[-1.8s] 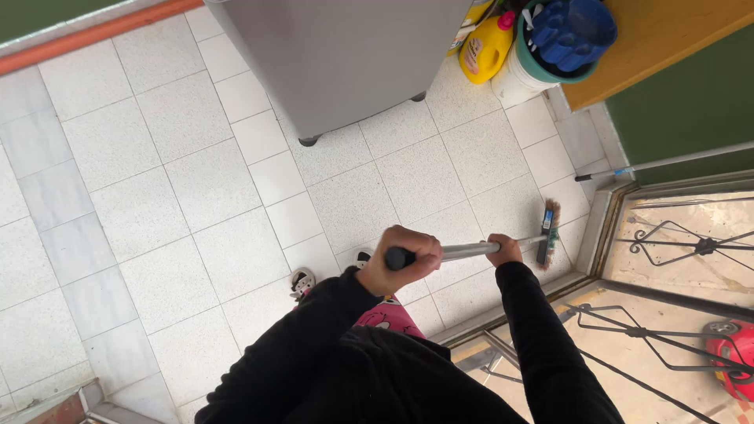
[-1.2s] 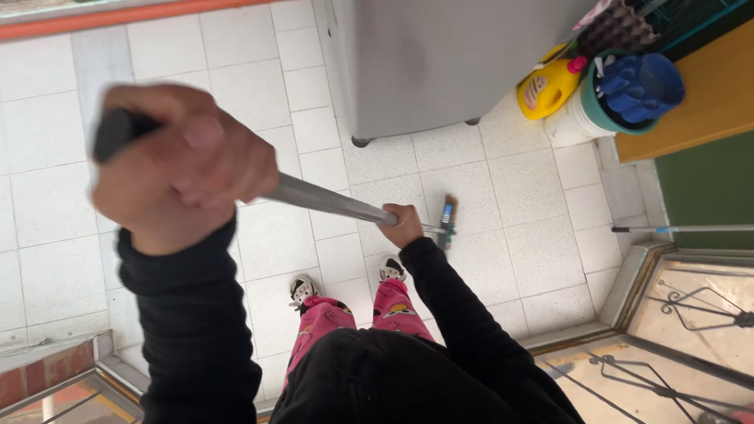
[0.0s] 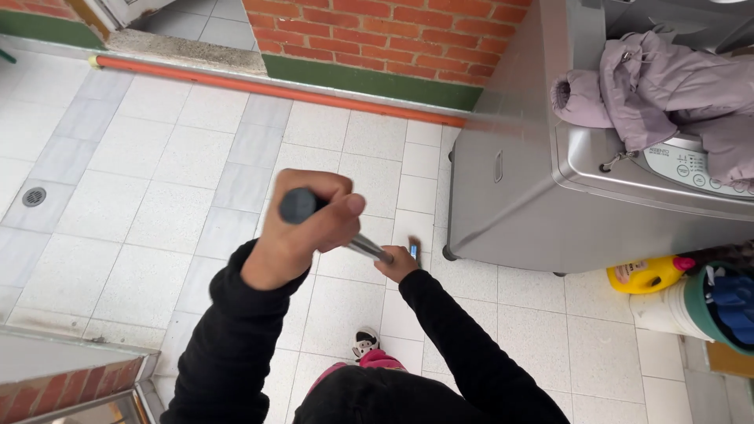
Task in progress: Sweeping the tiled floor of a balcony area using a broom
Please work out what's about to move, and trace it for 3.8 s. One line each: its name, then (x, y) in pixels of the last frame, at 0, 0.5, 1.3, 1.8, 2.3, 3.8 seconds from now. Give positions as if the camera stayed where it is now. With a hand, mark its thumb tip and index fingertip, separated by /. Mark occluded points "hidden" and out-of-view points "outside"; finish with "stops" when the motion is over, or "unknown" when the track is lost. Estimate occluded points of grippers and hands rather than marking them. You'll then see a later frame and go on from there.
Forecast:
broom with grey handle: (379, 254) (359, 219) (294, 137) (336, 157) (346, 225) (245, 66)
left hand: (363, 206)/(322, 244) (305, 155)/(270, 197) outside outside (322, 64)/(292, 65) outside
right hand: (375, 262)/(378, 264) (368, 233)/(374, 235) (326, 177)/(324, 179) (359, 199)/(365, 206) (357, 272)/(363, 272) (302, 140)/(308, 145)

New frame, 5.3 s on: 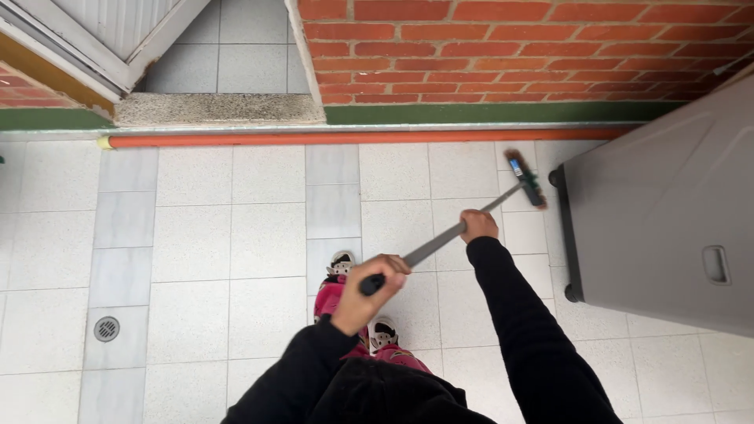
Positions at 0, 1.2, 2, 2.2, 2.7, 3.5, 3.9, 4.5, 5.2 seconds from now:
broom with grey handle: (452, 233) (268, 203) (365, 208) (333, 189) (220, 103) (287, 192) (294, 204) (343, 232) (340, 222)
left hand: (403, 275)/(392, 290) (91, 167)/(86, 161) (292, 188)/(274, 207) (244, 145)/(228, 172) outside/(0, 15) (191, 63)/(168, 64) (264, 80)/(233, 76) (275, 156)/(257, 146) (314, 134)/(285, 125)
right hand: (463, 225)/(462, 225) (310, 217)/(308, 219) (397, 224)/(394, 220) (364, 213)/(363, 207) (264, 134)/(274, 146) (318, 237)/(322, 241) (308, 247)/(317, 250) (363, 268)/(370, 267) (357, 254)/(359, 261)

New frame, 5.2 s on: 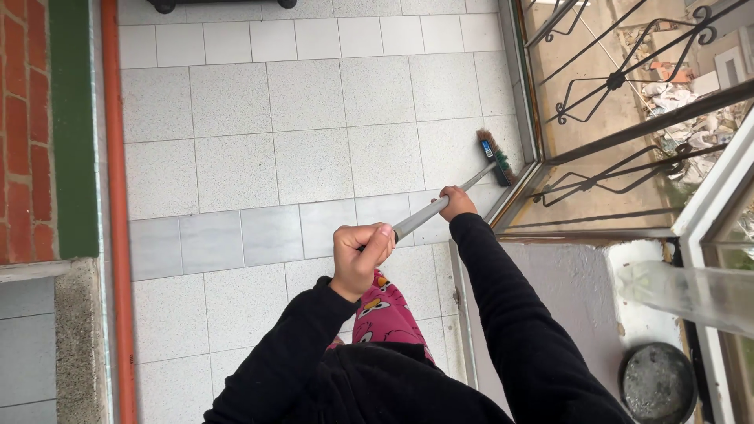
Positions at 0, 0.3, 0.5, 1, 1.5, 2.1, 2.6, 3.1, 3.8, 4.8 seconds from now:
broom with grey handle: (434, 208) (377, 224) (318, 239) (332, 251) (306, 232) (312, 286) (294, 217) (267, 271) (281, 306) (297, 247)
left hand: (389, 227)/(375, 269) (250, 221)/(235, 275) (105, 253)/(99, 324) (213, 326)/(216, 367) outside outside (307, 338)/(344, 351) outside unknown
right hand: (433, 200)/(440, 197) (385, 225)/(389, 223) (337, 231)/(340, 235) (362, 233)/(356, 233) (328, 209)/(327, 209) (332, 259)/(331, 256) (307, 190)/(303, 195) (290, 230)/(288, 235) (275, 305)/(277, 301) (311, 207)/(310, 215)

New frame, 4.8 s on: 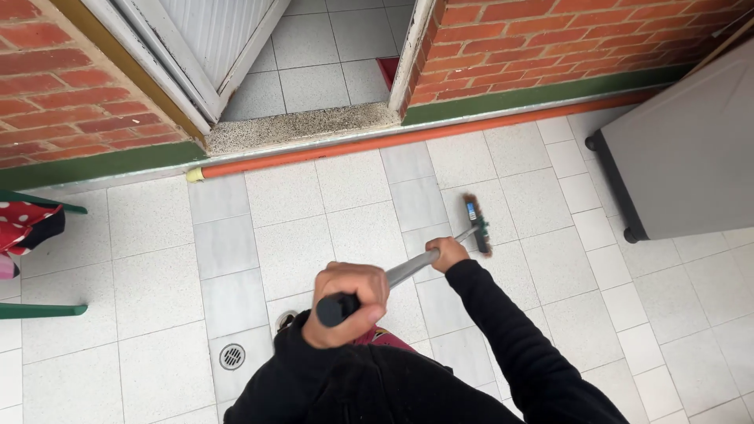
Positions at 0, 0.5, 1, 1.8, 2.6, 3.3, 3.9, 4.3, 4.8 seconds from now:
broom with grey handle: (422, 260) (371, 257) (384, 253) (296, 192) (259, 166) (355, 168) (314, 95) (313, 90) (302, 157)
left hand: (388, 303)/(365, 317) (346, 249)/(311, 293) (327, 194)/(303, 203) (225, 78)/(208, 88) (205, 23)/(191, 31) (268, 90)/(262, 81) outside outside (256, 29)/(244, 27)
right hand: (434, 255)/(425, 256) (376, 265)/(368, 259) (401, 279)/(398, 273) (315, 242)/(311, 238) (273, 223)/(276, 219) (373, 215)/(373, 207) (328, 159)/(320, 153) (326, 152)/(327, 148) (320, 212)/(321, 208)

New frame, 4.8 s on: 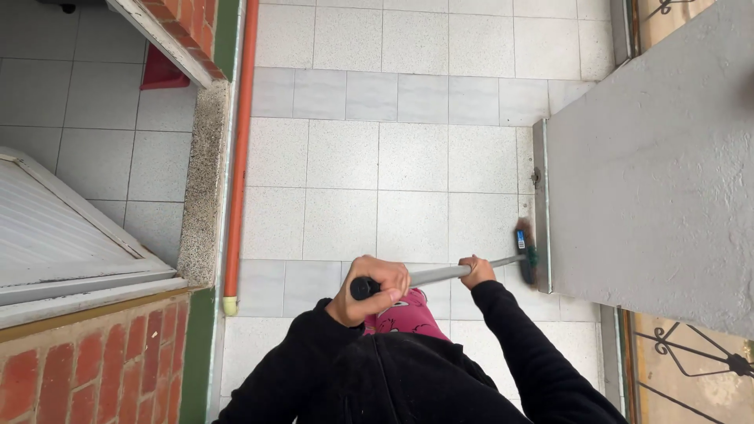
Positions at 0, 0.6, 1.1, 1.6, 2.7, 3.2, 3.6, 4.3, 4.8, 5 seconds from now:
broom with grey handle: (452, 272) (407, 288) (377, 183) (346, 152) outside outside outside outside outside outside
left hand: (398, 288)/(378, 301) (535, 355)/(457, 364) (396, 196)/(390, 207) (442, 211)/(429, 210) (430, 421)/(433, 421) outside outside outside outside outside
right hand: (459, 267)/(455, 264) (405, 255)/(395, 259) (410, 239)/(403, 239) (348, 179)/(361, 170) outside outside outside outside outside outside

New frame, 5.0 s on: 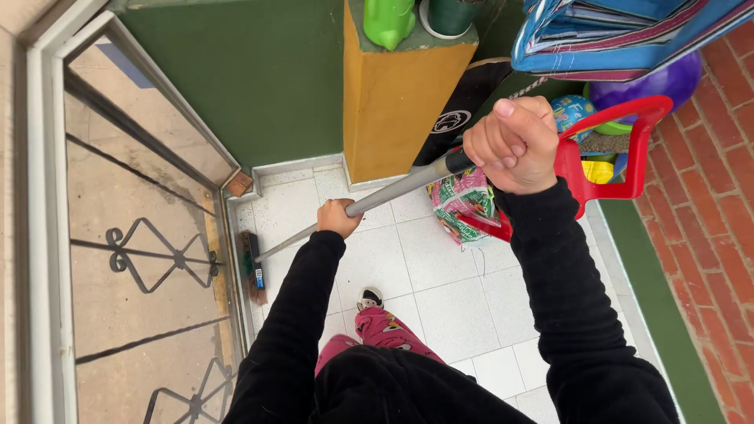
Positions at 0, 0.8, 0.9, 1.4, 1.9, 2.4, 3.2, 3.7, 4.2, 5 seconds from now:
broom with grey handle: (366, 203) (369, 103) (373, 102) (390, 130) (450, 118) (501, 145) (563, 200) (569, 242) (547, 221) (551, 243)
left hand: (360, 215)/(358, 218) (371, 150)/(361, 147) (371, 153)/(369, 152) (382, 166)/(375, 160) (430, 159)/(423, 152) (466, 207)/(464, 184) (512, 240)/(511, 218) (516, 270)/(515, 249) (509, 227)/(508, 219) (506, 237)/(504, 235)
right hand: (499, 106)/(522, 154) (472, 78)/(480, 87) (485, 102)/(458, 122) (469, 143)/(440, 158) (553, 115)/(514, 136) (640, 57)/(606, 111) (746, 187)/(695, 222) (737, 274)/(702, 294) (620, 294)/(586, 291) (635, 325)/(607, 323)

